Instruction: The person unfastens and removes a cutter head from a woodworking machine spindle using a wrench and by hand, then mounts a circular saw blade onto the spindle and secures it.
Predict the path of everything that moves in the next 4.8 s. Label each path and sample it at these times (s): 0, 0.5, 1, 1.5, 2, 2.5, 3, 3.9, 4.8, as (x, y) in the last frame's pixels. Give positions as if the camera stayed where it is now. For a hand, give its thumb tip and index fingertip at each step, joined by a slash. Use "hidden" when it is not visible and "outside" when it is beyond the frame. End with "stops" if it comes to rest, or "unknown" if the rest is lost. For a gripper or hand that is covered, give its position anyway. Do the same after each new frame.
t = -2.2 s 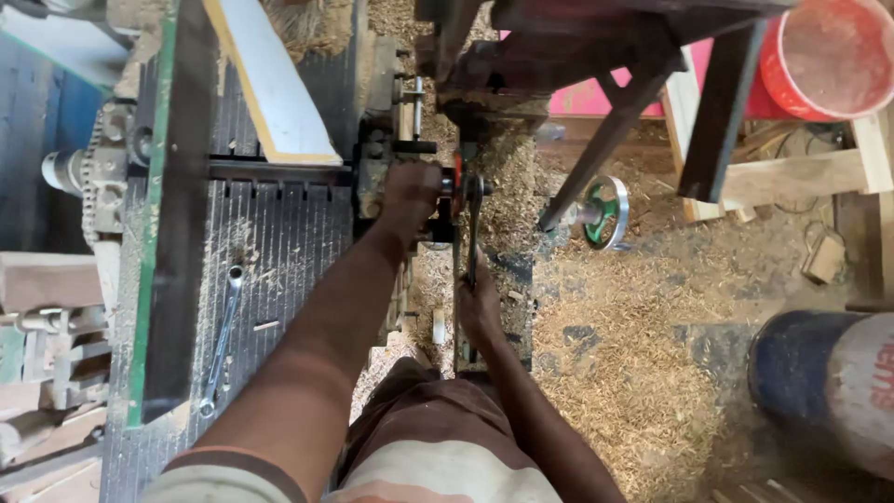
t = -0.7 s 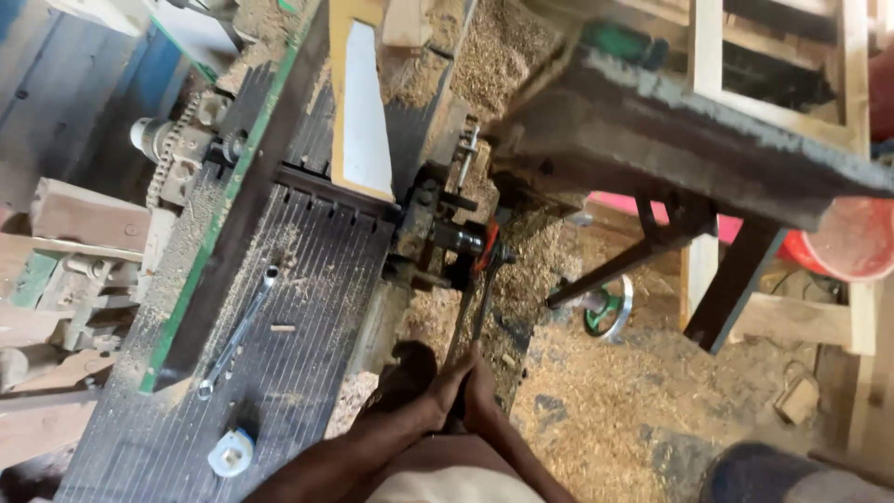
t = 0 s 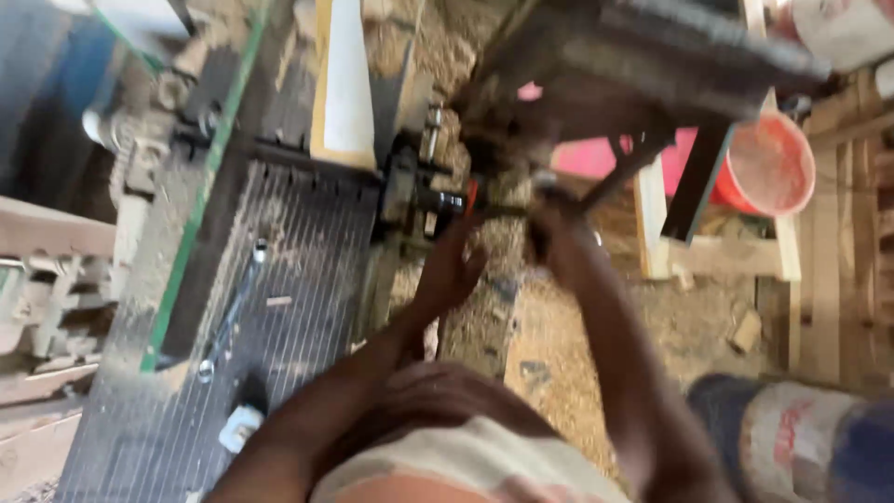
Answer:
large double open-ended wrench: (506, 211) (489, 232) (516, 315) (499, 308) stops
left hand: (478, 255)/(474, 225) (502, 217)/(508, 218) (459, 249)/(458, 214) (448, 226)/(447, 212) (449, 215)/(450, 202) (452, 214)/(451, 207) (454, 217)/(456, 204) (452, 212)/(452, 206) (460, 206)/(455, 202)
right hand: (532, 195)/(532, 210) (530, 328)/(560, 297) (494, 376)/(514, 358) (483, 236)/(485, 211) (463, 229)/(476, 213) (466, 236)/(468, 228) (472, 235)/(468, 233) (524, 175)/(520, 165) (466, 231)/(478, 219)

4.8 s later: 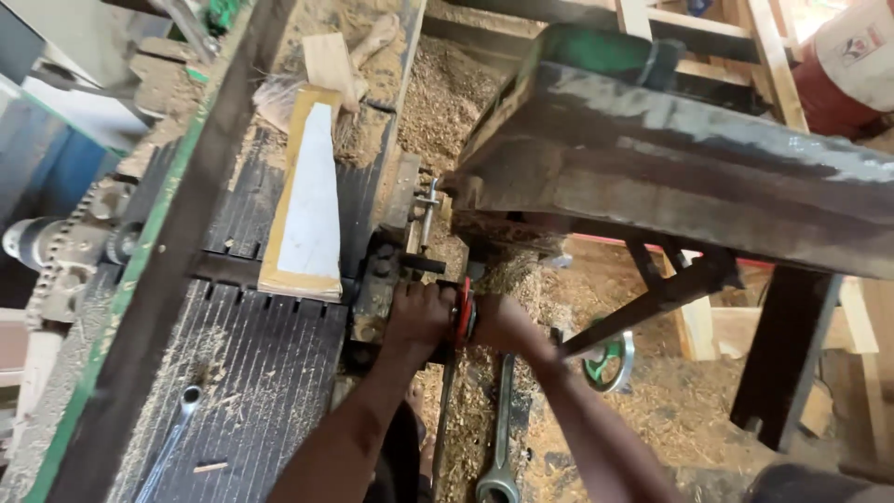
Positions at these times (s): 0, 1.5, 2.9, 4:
right hand: (459, 327)/(474, 310) (470, 352)/(474, 349) (460, 321)/(477, 293) (469, 332)/(474, 312)

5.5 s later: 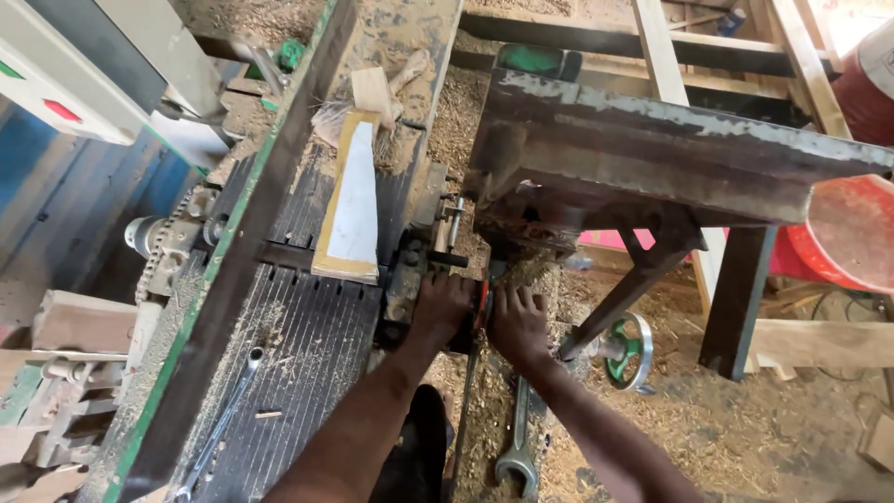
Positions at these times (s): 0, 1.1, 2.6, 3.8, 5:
right hand: (485, 306)/(499, 291) (488, 311)/(492, 281) (474, 327)/(485, 314) (480, 332)/(484, 322) (473, 327)/(474, 320)

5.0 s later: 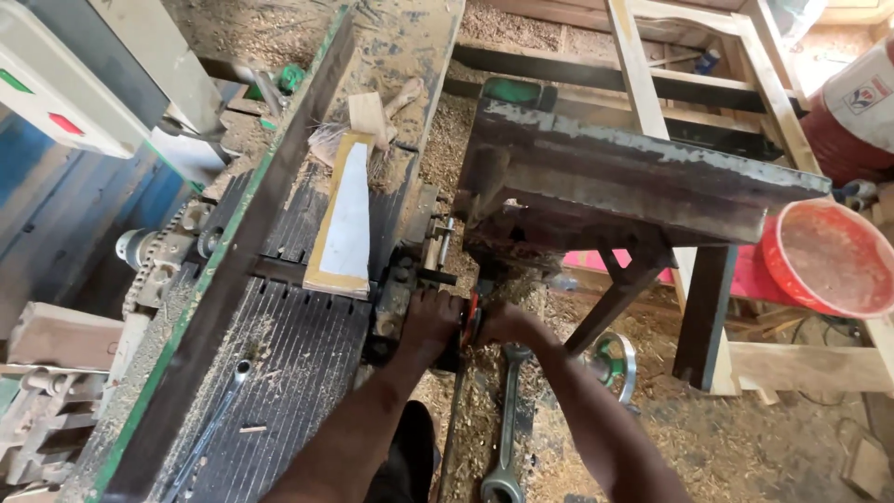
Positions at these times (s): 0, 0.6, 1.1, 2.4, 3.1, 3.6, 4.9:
right hand: (464, 344)/(465, 337) (467, 339)/(476, 335) (473, 349)/(481, 345) (481, 323)/(491, 306) (470, 332)/(477, 326) (482, 318)/(486, 309) (473, 332)/(474, 330)

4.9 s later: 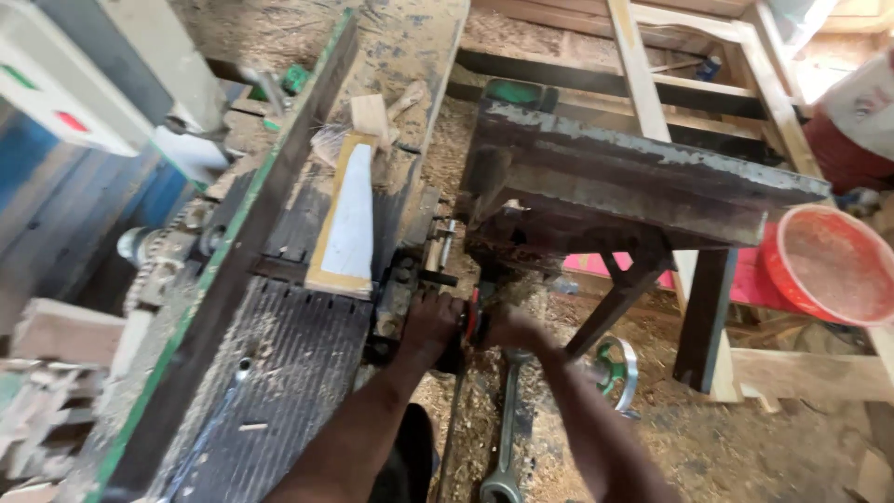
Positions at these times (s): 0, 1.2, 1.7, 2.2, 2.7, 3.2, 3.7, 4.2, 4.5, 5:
tapered wooden block with white face: (346, 215) (346, 215) (346, 215) (346, 215) (346, 215) (346, 215) (359, 208) (290, 214) (289, 218) (308, 207)
left hand: (455, 316)/(456, 308) (453, 312)/(454, 305) (451, 313)/(453, 303) (452, 317)/(456, 306) (444, 326)/(453, 319) (464, 315)/(465, 309) (382, 225)/(324, 181) (351, 250)/(272, 205) (346, 259)/(272, 211) (355, 252)/(289, 201)
right hand: (473, 335)/(474, 334) (474, 350)/(482, 340) (485, 342)/(483, 333) (480, 325)/(485, 309) (474, 321)/(486, 310) (492, 316)/(488, 301) (483, 315)/(495, 302) (472, 328)/(488, 336) (473, 339)/(482, 335) (474, 315)/(489, 301)

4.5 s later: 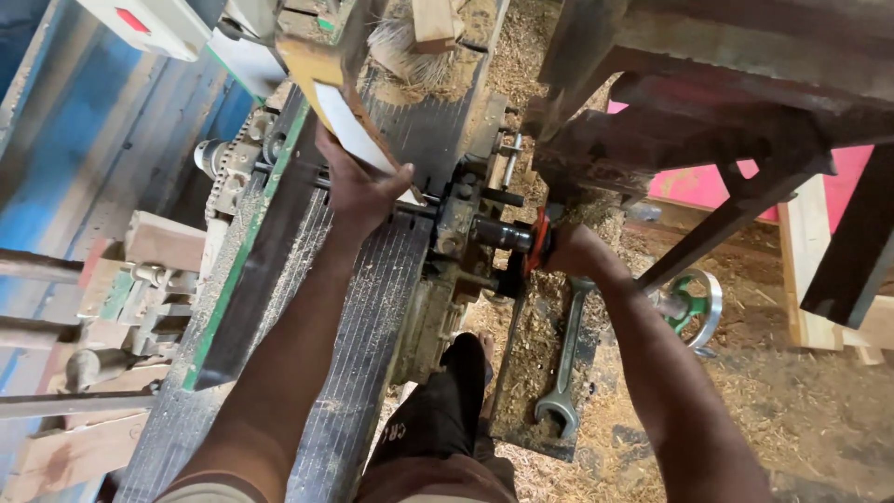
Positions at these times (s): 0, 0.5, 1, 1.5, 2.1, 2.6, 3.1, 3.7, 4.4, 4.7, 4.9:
large double open-ended wrench: (568, 348) (568, 348) (568, 348) (568, 348) (575, 334) (574, 361) (563, 396) (579, 412) outside (602, 441) (572, 371)
tapered wooden block with white face: (346, 123) (366, 112) (363, 107) (377, 122) stops
left hand: (406, 169)/(329, 115) (416, 163)/(346, 102) (416, 153)/(346, 95) (501, 264)/(510, 218) (504, 235)/(504, 231) (517, 218)/(505, 229) (507, 225)/(500, 224) (512, 229)/(507, 221) (513, 215)/(504, 218) (512, 234)/(508, 225) (507, 237)/(503, 226)
right hand: (536, 264)/(546, 260) (539, 238)/(557, 224) (533, 260)/(551, 266) (525, 260)/(544, 256) (569, 338)/(588, 322) (569, 392)/(563, 384) (555, 432)/(545, 410) (566, 430)/(567, 419) outside (613, 443)/(596, 427) (567, 380)/(578, 367)

